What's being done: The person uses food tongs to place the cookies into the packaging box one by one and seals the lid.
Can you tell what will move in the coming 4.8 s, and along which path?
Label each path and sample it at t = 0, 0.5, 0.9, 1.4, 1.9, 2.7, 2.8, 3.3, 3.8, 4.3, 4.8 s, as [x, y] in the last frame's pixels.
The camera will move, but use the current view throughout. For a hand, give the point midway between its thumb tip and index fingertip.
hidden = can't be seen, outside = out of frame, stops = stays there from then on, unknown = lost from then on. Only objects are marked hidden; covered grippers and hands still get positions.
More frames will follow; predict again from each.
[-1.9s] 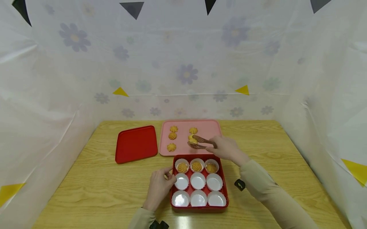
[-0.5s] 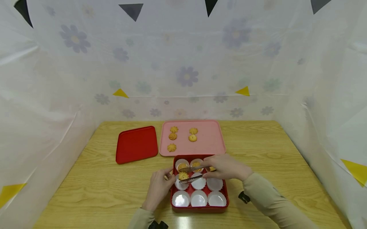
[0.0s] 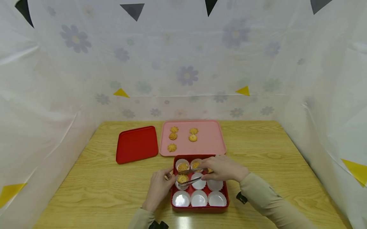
metal food tongs: [195, 176] [195, 174] [196, 167] [201, 153] [204, 143] [201, 139] stops
right hand: [201, 175] [202, 174] [204, 169] [207, 158] [209, 151] [206, 144] stops

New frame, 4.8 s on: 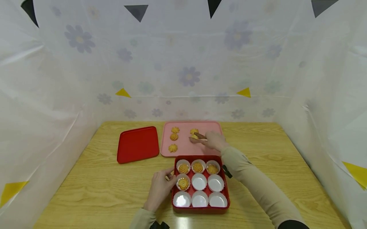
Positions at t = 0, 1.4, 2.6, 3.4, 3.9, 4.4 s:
metal food tongs: [201, 139] [206, 142] [211, 166] [213, 173] [211, 175] [210, 176]
golden swirl cookie: [194, 137] [197, 139] [197, 167] [199, 177] [199, 180] [198, 183]
right hand: [206, 143] [212, 148] [219, 167] [219, 175] stops

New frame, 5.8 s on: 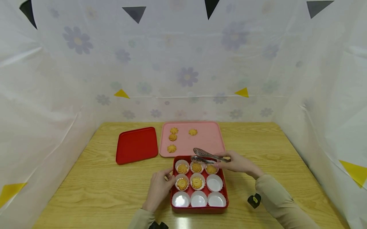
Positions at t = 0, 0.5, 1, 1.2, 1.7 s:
metal food tongs: [209, 158] [209, 150] [208, 142] [207, 138] [202, 132]
right hand: [214, 161] [214, 154] [213, 146] [211, 144] [210, 137]

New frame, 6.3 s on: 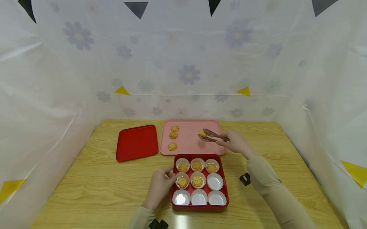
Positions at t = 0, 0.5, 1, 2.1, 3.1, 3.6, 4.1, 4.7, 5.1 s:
metal food tongs: hidden [219, 146] [222, 155] [225, 170] [221, 174] [221, 174] [222, 173] [223, 170] [223, 168]
golden swirl cookie: hidden [205, 142] [208, 154] [213, 176] [215, 179] [213, 182] stops

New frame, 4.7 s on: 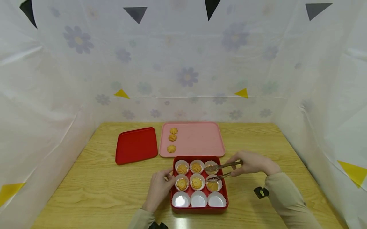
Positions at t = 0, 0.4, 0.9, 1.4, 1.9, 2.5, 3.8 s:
metal food tongs: [222, 171] [222, 169] [217, 161] [212, 153] [204, 148] [193, 145] [180, 147]
right hand: [229, 171] [229, 170] [223, 163] [218, 156] [210, 154] [199, 150] [186, 149]

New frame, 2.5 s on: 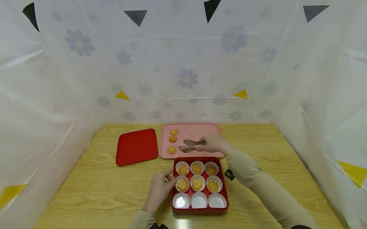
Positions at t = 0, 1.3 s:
metal food tongs: [193, 146] [180, 148]
right hand: [199, 151] [187, 150]

